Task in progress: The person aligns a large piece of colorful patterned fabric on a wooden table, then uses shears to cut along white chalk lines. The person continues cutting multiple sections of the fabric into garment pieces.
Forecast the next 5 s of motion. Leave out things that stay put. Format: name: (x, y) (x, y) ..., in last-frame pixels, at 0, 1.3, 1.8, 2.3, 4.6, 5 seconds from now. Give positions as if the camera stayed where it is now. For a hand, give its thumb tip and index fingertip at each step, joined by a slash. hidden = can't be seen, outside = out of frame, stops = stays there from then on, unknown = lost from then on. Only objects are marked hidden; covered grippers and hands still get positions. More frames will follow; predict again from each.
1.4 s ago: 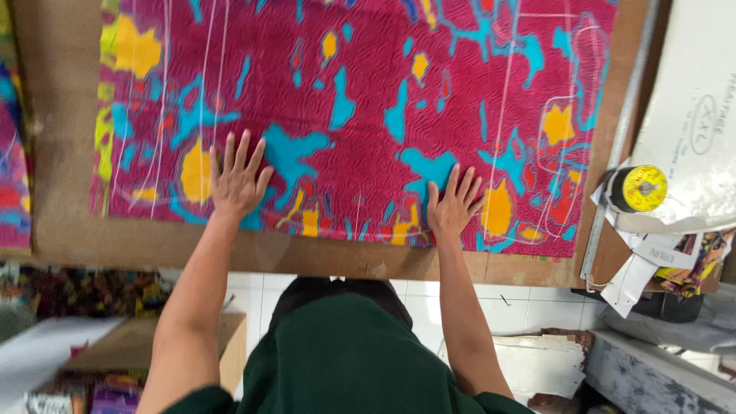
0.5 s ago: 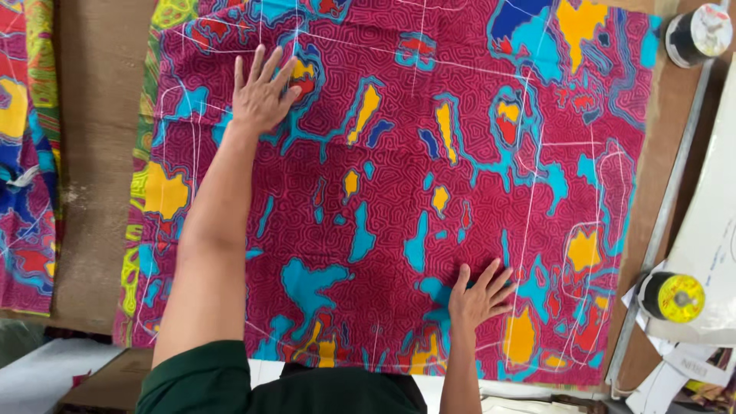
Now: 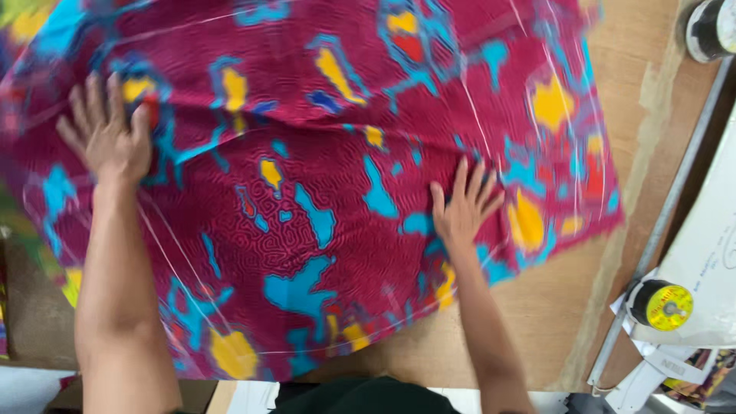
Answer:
magenta patterned fabric with chalk lines: (316, 155) (337, 91) (404, 56) (386, 82) (371, 160) (371, 160)
green and yellow floral fabric: (40, 247) (251, 305) (570, 298) (579, 383) (554, 376) (554, 376)
left hand: (147, 116)/(116, 84) (159, 15)/outside (202, 165)/(175, 130) (199, 285)/(172, 258) (333, 301)/(339, 277) (352, 317)/(357, 294)
right hand: (432, 185)/(463, 161) (517, 138)/(544, 105) (536, 178)/(582, 156) (501, 303)/(540, 291) unknown

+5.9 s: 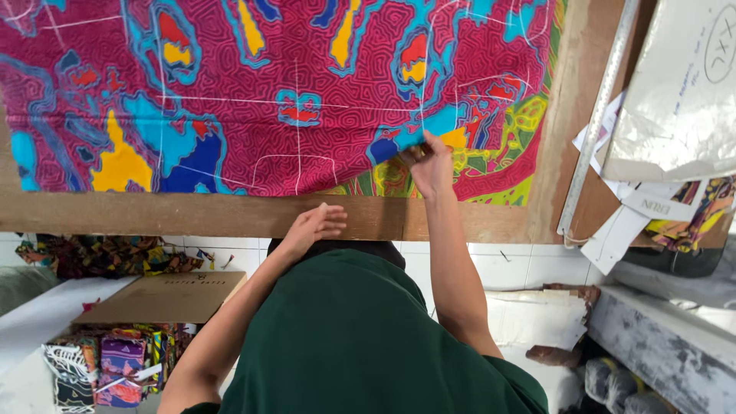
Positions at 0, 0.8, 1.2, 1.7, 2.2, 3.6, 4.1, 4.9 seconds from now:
magenta patterned fabric with chalk lines: (293, 52) (298, 49) (309, 49) (307, 21) (307, 42) (315, 37) (310, 65) (305, 59)
left hand: (322, 205)/(339, 207) (304, 202)/(321, 204) (174, 150)/(182, 143) (55, 93)/(59, 96) (50, 135)/(56, 128) outside/(1, 74) outside/(14, 113) (82, 161)/(61, 150)
right hand: (428, 131)/(423, 132) (379, 161)/(379, 168) (420, 137)/(413, 128) (555, 67)/(572, 66) (515, 142)/(517, 138) (562, 99)/(556, 105) (539, 148)/(535, 149) (487, 177)/(492, 173)

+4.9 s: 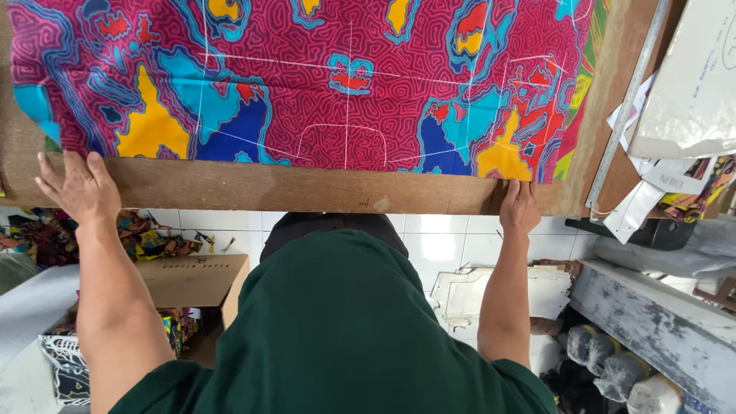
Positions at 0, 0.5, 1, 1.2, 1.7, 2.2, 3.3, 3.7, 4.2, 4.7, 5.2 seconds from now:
magenta patterned fabric with chalk lines: (333, 52) (337, 46) (338, 40) (341, 36) (334, 63) (333, 61) (336, 51) outside stops
left hand: (95, 155)/(69, 142) (75, 141)/(69, 135) (12, 77)/(21, 74) (15, 73)/(21, 68) (64, 143)/(63, 137) (64, 134)/(66, 134) (69, 145)/(44, 147) (325, 91)/(323, 56) (391, 125)/(395, 94) (372, 104)/(374, 72) (334, 119)/(335, 89)
right hand: (515, 180)/(517, 175) (529, 173)/(530, 176) (577, 115)/(579, 119) (604, 98)/(603, 102) (531, 168)/(530, 174) (533, 161)/(533, 167) (532, 179)/(529, 184) (430, 105)/(445, 83) (572, 154)/(601, 147) (501, 104)/(527, 79) (459, 104)/(479, 77)

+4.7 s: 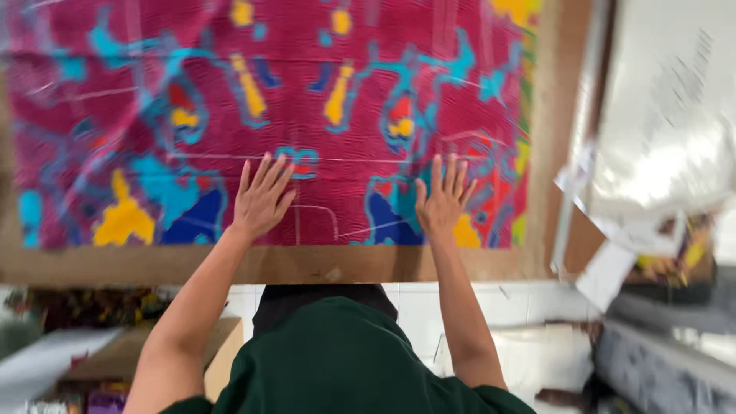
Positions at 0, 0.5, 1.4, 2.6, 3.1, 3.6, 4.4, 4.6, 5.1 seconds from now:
left hand: (291, 192)/(289, 164) (255, 209)/(253, 182) outside outside (195, 18)/outside (178, 168)/(161, 146) (257, 214)/(246, 187) (242, 241)/(221, 223) (316, 258)/(305, 246)
right hand: (423, 180)/(443, 156) (382, 183)/(397, 158) (336, 34)/(347, 1) outside (410, 78)/(425, 57) (421, 169)/(448, 155) (480, 196)/(506, 178) (447, 194)/(469, 174) (361, 248)/(355, 239)

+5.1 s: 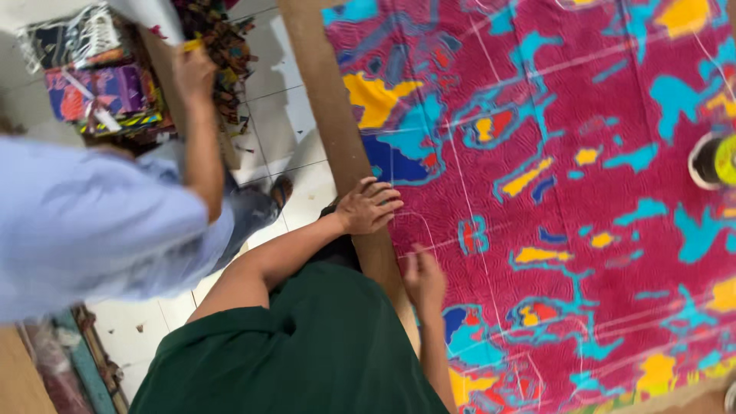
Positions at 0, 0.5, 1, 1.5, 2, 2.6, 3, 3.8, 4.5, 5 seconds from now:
magenta patterned fabric with chalk lines: (581, 195) (581, 195) (581, 195) (581, 195) (591, 96) (594, 91) (591, 83) (586, 95) stops
left hand: (392, 215)/(400, 203) (411, 101)/(424, 84) outside outside outside outside outside outside (415, 1)/outside (428, 171)/(457, 167)
right hand: (410, 254)/(415, 244) (374, 93)/(391, 85) (346, 97)/(355, 72) (337, 50)/(348, 38) (371, 25)/(378, 24) (375, 18)/(381, 20) (375, 17)/(381, 18) (352, 29)/(366, 26) (438, 134)/(455, 136) (481, 356)/(494, 378)

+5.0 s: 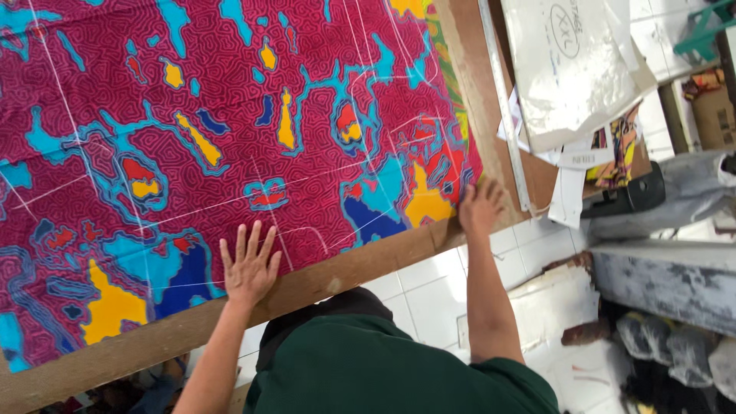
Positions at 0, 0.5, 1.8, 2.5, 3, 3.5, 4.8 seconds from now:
left hand: (277, 253)/(271, 227) (282, 284)/(272, 261) (106, 312)/(90, 290) (191, 144)/(177, 112) (209, 157)/(199, 127) (214, 178)/(202, 155) (204, 167)/(193, 136)
right hand: (459, 184)/(479, 171) (463, 182)/(476, 167) (163, 315)/(160, 300) (216, 51)/(234, 58) outside outside outside

